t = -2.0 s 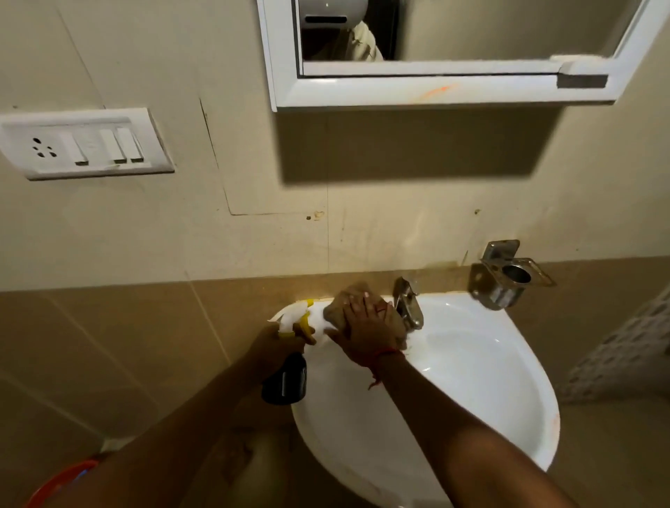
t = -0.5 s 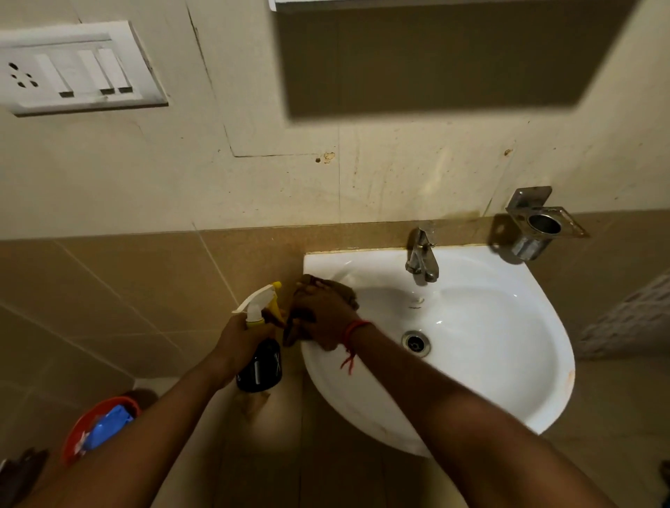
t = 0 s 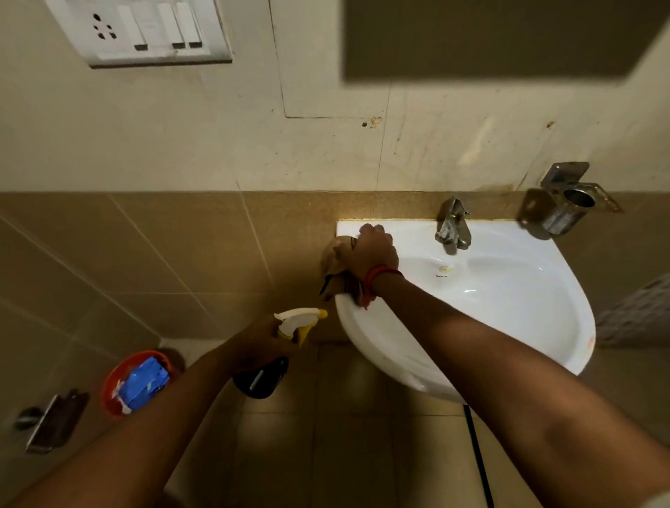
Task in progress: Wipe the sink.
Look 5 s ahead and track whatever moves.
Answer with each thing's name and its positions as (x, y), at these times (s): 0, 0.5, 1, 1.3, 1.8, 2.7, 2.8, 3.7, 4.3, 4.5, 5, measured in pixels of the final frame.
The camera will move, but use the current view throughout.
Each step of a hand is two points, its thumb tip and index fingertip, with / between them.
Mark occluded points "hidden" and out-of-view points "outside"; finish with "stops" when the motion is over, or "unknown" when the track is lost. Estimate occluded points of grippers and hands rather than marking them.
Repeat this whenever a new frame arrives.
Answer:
black spray bottle with white and yellow trigger: (272, 356) (245, 370) (288, 418) (333, 434) (287, 402) (325, 372) (345, 375) (463, 330) (479, 310) (476, 311) (471, 296)
brown cloth with red stripes: (343, 268) (356, 268) (366, 349) (461, 392) (361, 336) (404, 374) (460, 391) (518, 371) (525, 364) (532, 355) (530, 280)
left hand: (292, 352)/(308, 334) (271, 366)/(278, 341) (310, 408)/(318, 382) (360, 429)/(362, 401) (312, 393)/(322, 367) (353, 375)/(351, 354) (368, 377)/(370, 345) (489, 341)/(505, 331) (503, 309)/(523, 298) (496, 309)/(508, 305) (484, 293)/(497, 277)
right hand: (342, 242)/(360, 237) (326, 292)/(349, 285) (384, 362)/(382, 381) (491, 394)/(480, 365) (366, 333)/(370, 327) (436, 381)/(422, 352) (480, 386)/(461, 353) (499, 358)/(491, 364) (526, 354)/(548, 383) (538, 349)/(561, 371) (526, 278)/(560, 266)

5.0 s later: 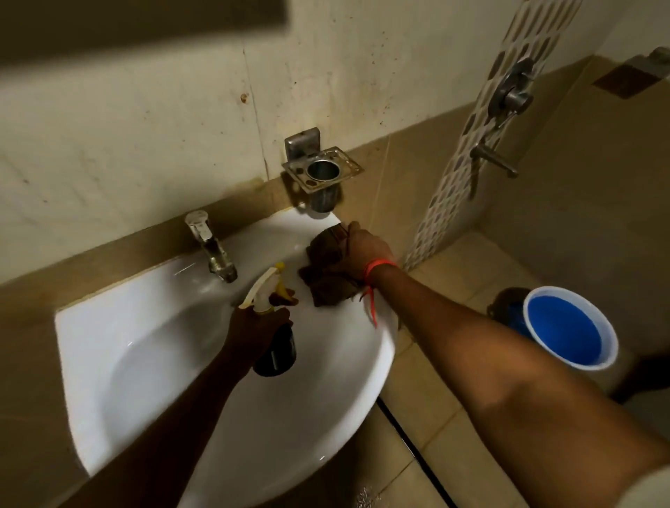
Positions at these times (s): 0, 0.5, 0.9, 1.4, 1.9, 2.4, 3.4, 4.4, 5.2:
black spray bottle with white and yellow trigger: (270, 327) (239, 363) (109, 449) outside outside (191, 402) (146, 386) (90, 402) outside
brown cloth with red stripes: (330, 266) (354, 295) (349, 381) outside (225, 482) (336, 331) (265, 247) (255, 279) (172, 283)
left hand: (285, 313)/(287, 291) (255, 348)/(263, 328) (127, 437)/(146, 392) outside outside (205, 386)/(217, 365) (162, 365)/(162, 344) (109, 385)/(107, 361) (22, 444)/(5, 434)
right hand: (324, 268)/(350, 237) (350, 301)/(383, 282) (316, 386)/(332, 388) (131, 501)/outside outside/(190, 471) (339, 364)/(315, 335) (236, 277)/(230, 241) (218, 315)/(226, 283) (167, 298)/(159, 267)

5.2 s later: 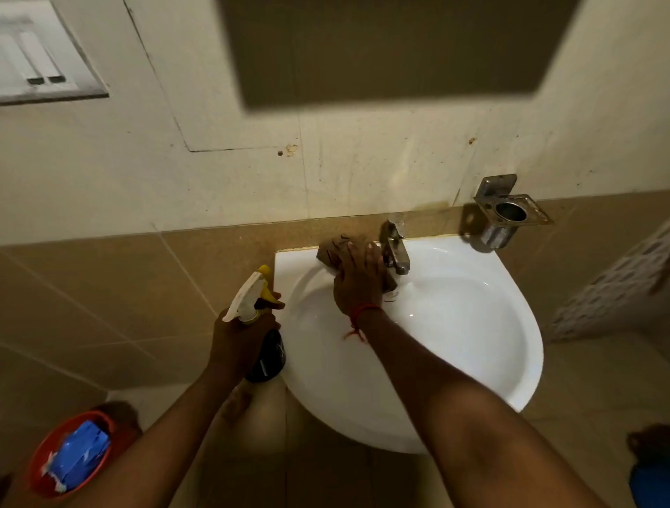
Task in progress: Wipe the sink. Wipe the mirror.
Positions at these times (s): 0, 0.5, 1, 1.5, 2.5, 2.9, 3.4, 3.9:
black spray bottle with white and yellow trigger: (258, 331) (175, 319) hidden hidden hidden outside outside outside
brown cloth with red stripes: (352, 260) (228, 365) (251, 139) hidden hidden outside outside hidden
left hand: (271, 319)/(274, 307) (187, 295)/(193, 273) unknown
right hand: (346, 269)/(347, 245) (239, 314)/(229, 315) (298, 34)/(273, 74) unknown

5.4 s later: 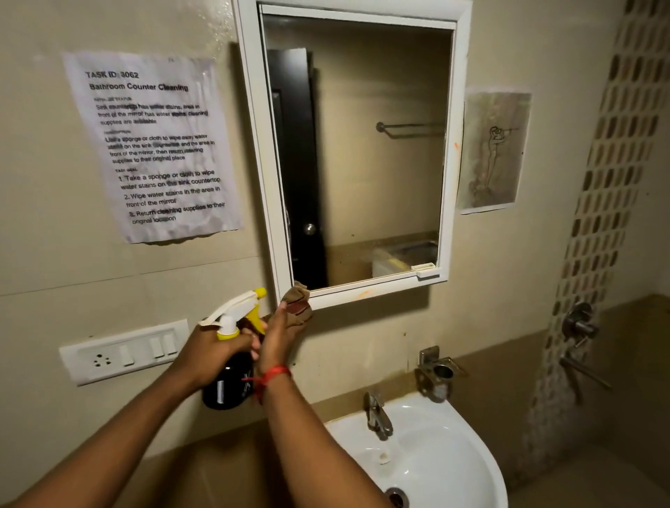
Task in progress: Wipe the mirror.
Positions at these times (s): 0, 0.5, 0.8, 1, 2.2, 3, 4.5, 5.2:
black spray bottle with white and yellow trigger: hidden hidden hidden (221, 342) (423, 255) (410, 198) (394, 181) (243, 175)
brown cloth with red stripes: hidden hidden hidden (292, 309) (450, 266) (455, 81) (459, 86) (290, 8)

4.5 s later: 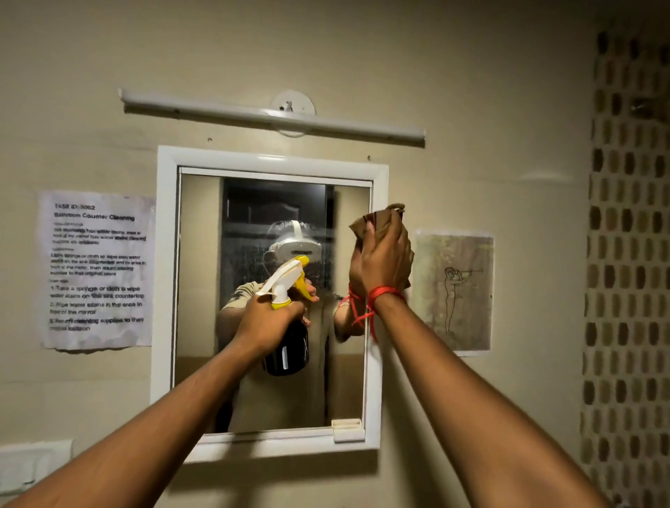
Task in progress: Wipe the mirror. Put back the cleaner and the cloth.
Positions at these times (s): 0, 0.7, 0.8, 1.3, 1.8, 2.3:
black spray bottle with white and yellow trigger: (285, 322) (77, 311) (11, 316) outside outside outside
brown cloth with red stripes: (379, 230) (207, 166) (176, 162) outside outside outside
left hand: (298, 307)/(305, 296) (121, 285)/(117, 269) (51, 281)/(46, 264) outside outside outside
right hand: (370, 219)/(393, 207) (162, 156)/(176, 147) (121, 151)/(136, 146) outside outside outside

